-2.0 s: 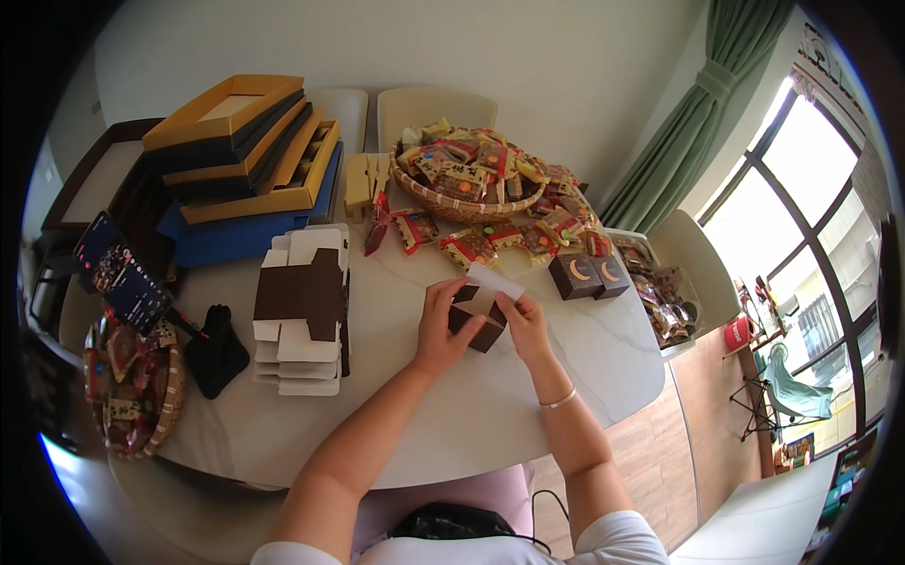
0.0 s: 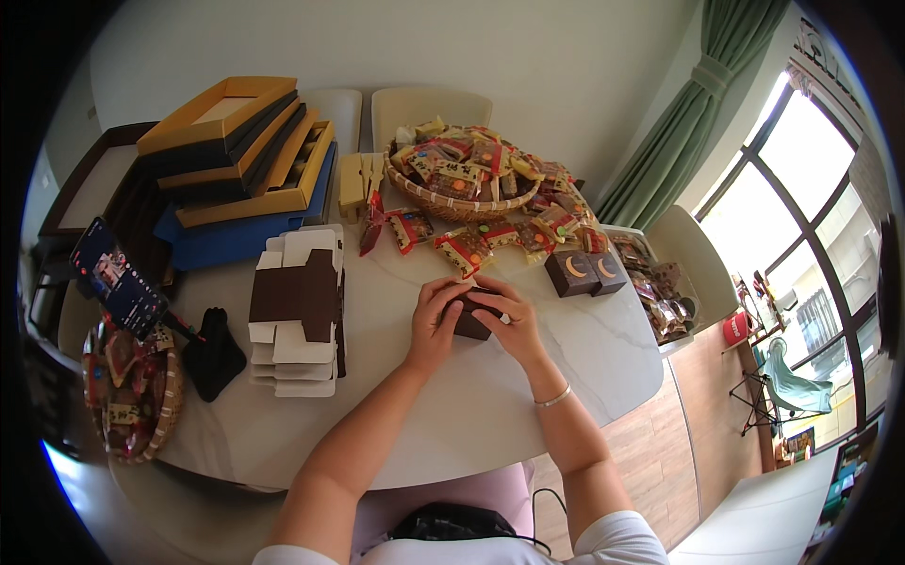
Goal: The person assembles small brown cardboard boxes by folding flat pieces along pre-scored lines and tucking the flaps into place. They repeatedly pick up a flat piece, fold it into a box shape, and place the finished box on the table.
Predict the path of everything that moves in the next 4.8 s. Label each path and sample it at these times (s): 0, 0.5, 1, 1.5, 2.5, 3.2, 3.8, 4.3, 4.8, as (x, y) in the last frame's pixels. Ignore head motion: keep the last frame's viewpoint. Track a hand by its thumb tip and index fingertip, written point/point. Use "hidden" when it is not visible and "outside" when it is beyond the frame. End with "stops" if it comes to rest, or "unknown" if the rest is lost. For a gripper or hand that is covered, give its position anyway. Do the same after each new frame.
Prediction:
small brown box with crescent moon: (475, 314) (469, 307) (462, 303) (470, 310) (526, 282) (540, 279) stops
small brown box with crescent moon: (297, 295) (297, 295) (297, 295) (297, 295) (297, 295) (297, 295) (297, 295) (297, 295) (331, 312)
stack of flat brown and white box blanks: (297, 316) (297, 316) (297, 316) (297, 316) (297, 316) (297, 316) (297, 316) (297, 316) (344, 321)
left hand: (462, 304)/(465, 284) (464, 303)/(459, 277) (465, 304)/(450, 274) (439, 289)/(455, 287) (478, 334)/(485, 315) (478, 335)/(484, 317) (478, 334)/(484, 317) (351, 281)/(311, 247) (347, 301)/(305, 280)
right hand: (475, 314)/(474, 295) (473, 325)/(470, 283) (463, 340)/(473, 276) (466, 345)/(477, 275) (528, 291)/(543, 269) (567, 273)/(610, 260) (561, 281)/(608, 268) (470, 285)/(468, 280) (366, 284)/(370, 294)

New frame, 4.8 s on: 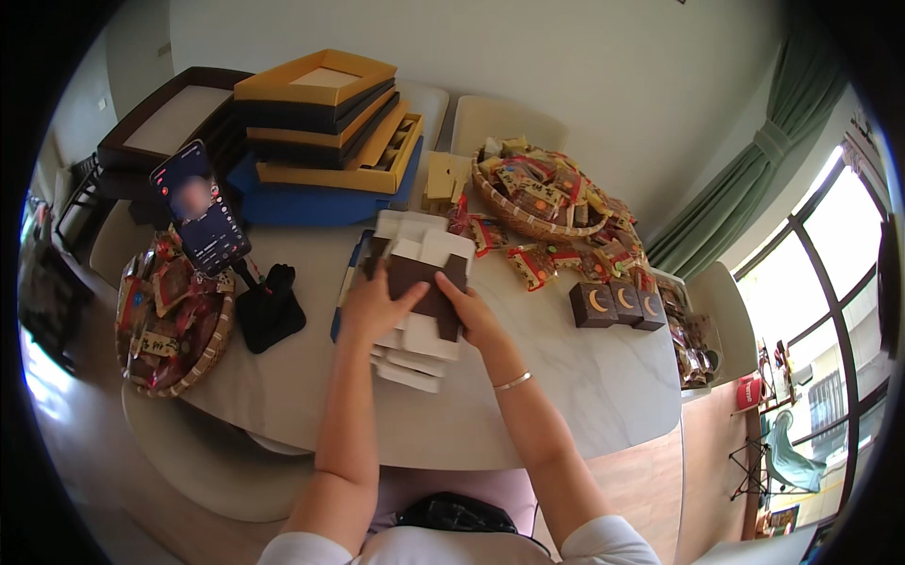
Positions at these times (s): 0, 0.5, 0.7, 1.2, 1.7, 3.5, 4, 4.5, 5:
small brown box with crescent moon: (427, 292) (442, 299) (429, 294) (370, 282) (380, 286) (470, 295) (443, 292) (401, 294) (387, 280)
stack of flat brown and white box blanks: (416, 305) (437, 307) (427, 305) (376, 299) (383, 303) (430, 300) (421, 287) (396, 301) (381, 296)
left hand: (419, 288)/(378, 260) (354, 277)/(343, 269) (362, 265)/(357, 276) (350, 259)/(336, 255) (362, 265)/(336, 252) (475, 388)/(478, 307) (437, 345)/(431, 295) (352, 274)/(334, 270) (335, 271)/(326, 276)
right hand: (439, 276)/(435, 287) (467, 279)/(459, 287) (455, 277)/(448, 285) (410, 263)/(411, 288) (427, 274)/(431, 286) (495, 282)/(503, 287) (464, 269)/(464, 279) (428, 274)/(430, 284) (417, 266)/(421, 275)

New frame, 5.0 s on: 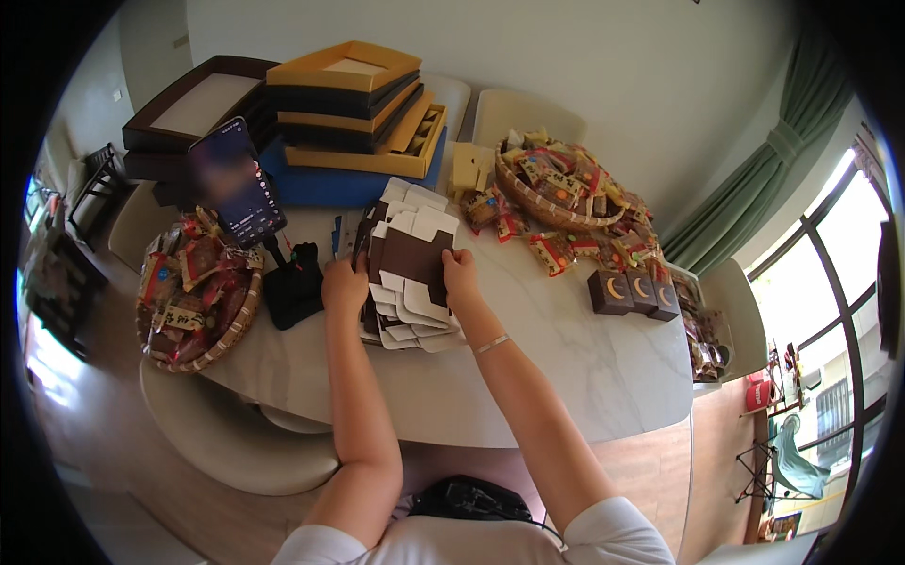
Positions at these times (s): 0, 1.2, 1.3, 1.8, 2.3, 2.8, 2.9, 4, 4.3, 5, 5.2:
small brown box with crescent moon: (416, 260) (518, 309) (508, 312) (486, 276) (541, 269) (539, 306) (533, 308) (552, 333) (573, 300) (560, 305) (558, 304)
stack of flat brown and white box blanks: (407, 277) (467, 303) (467, 303) (445, 270) (488, 274) stops
left hand: (362, 252)/(352, 258) (465, 380)/(466, 298) (445, 389)/(451, 309) (437, 330)/(445, 258) (533, 272)/(512, 234) (534, 289)/(549, 292) (534, 297)/(537, 289) (554, 319)/(547, 295) (568, 339)/(544, 269) (553, 341)/(547, 276) (553, 340)/(550, 278)
right hand: (442, 251)/(445, 260) (538, 302)/(529, 301) (531, 303)/(525, 303) (516, 269)/(513, 273) (565, 267)/(563, 271) (564, 287)/(554, 282) (561, 291)/(546, 282) (583, 306)/(574, 305) (601, 295)/(608, 296) (601, 303)/(582, 283) (586, 305)/(583, 284)

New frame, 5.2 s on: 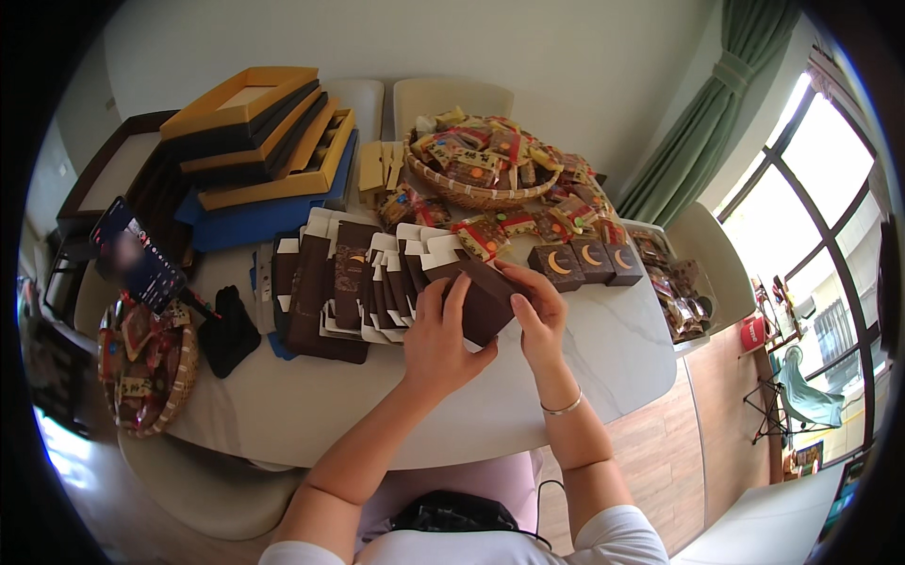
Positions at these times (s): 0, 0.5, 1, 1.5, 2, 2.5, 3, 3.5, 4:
left hand: (489, 339)/(464, 272) (477, 332)/(466, 267) (477, 332)/(462, 264) (482, 337)/(496, 286) (479, 305)/(466, 277) (451, 284)/(458, 279) (465, 295)/(464, 272) (463, 297)/(470, 296) (491, 336)/(461, 264)
right hand: (515, 294)/(508, 271) (515, 287)/(520, 279) (492, 303)/(507, 283) (491, 313)/(501, 256) (547, 282)/(521, 271) (473, 343)/(496, 268) (501, 294)/(508, 257) (516, 298)/(524, 265) (502, 283)/(497, 269)

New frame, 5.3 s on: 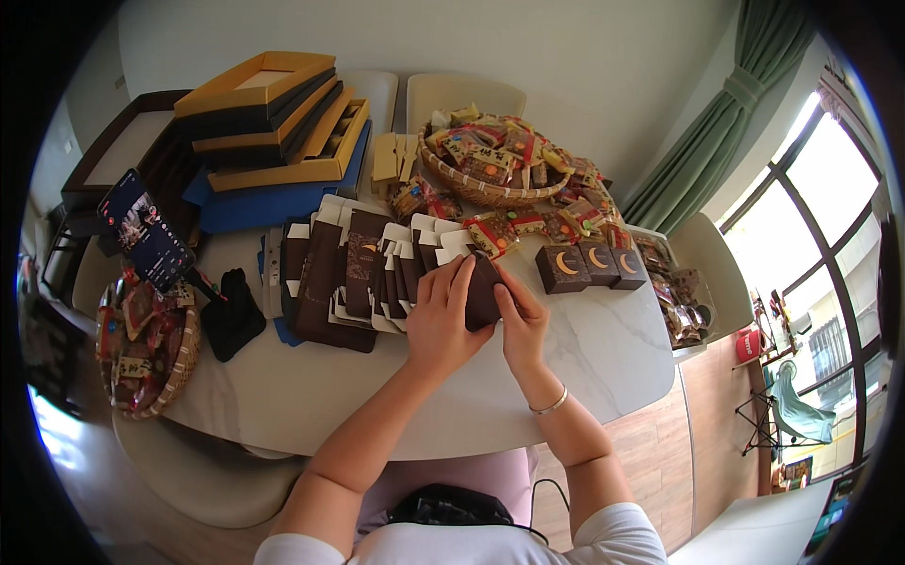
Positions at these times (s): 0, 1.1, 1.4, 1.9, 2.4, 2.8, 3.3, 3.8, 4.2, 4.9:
small brown box with crescent moon: (481, 292) (479, 296) (476, 286) (480, 271) (586, 329) (639, 320) (642, 309) stops
brown folding cardboard box: hidden hidden hidden hidden (477, 278) (477, 278) (477, 278) (471, 280) (471, 278) (456, 294)
left hand: (484, 318)/(473, 257) (492, 308)/(470, 260) (434, 268)/(474, 263) (484, 303)/(465, 263) (546, 394)/(550, 346) (608, 364)/(603, 324) (600, 378)/(602, 345) (449, 275)/(447, 274) (461, 274)/(459, 275) (433, 272)/(424, 275)
right hand: (497, 290)/(498, 268) (486, 335)/(507, 267) (473, 330)/(502, 254) (479, 316)/(500, 251) (572, 358)/(607, 319) (622, 343)/(649, 317) (645, 327)/(667, 319) (503, 313)/(495, 284) (510, 316)/(496, 297) (473, 289)/(475, 262)

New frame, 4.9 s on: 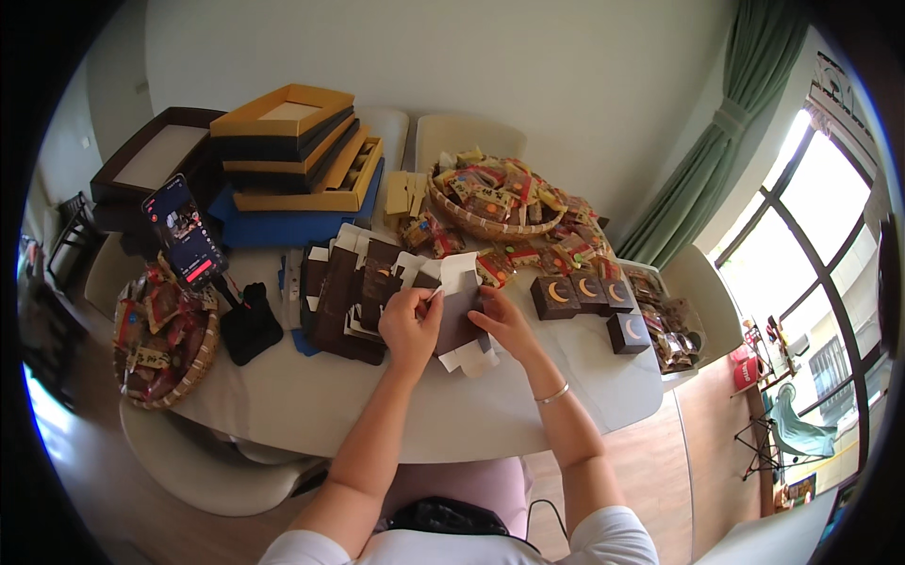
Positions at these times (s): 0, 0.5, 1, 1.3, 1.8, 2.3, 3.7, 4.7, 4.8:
brown folding cardboard box: (458, 316) (493, 321) (487, 319) (496, 331) (501, 346) (520, 304) (501, 322) (517, 317) (530, 310)
left hand: (439, 296)/(431, 298) (498, 348)/(487, 300) (481, 320)/(471, 299) (493, 325)/(478, 295) (501, 343)/(494, 322) (507, 353)/(475, 289) (497, 348)/(484, 294) (514, 333)/(504, 284) (525, 326)/(523, 275)
right hand: (474, 314)/(476, 291) (504, 314)/(504, 292) (519, 306)/(513, 282) (518, 312)/(515, 289) (537, 300)/(528, 287) (562, 293)/(555, 286) (523, 321)/(513, 294) (518, 318)/(530, 296) (532, 312)/(544, 295)

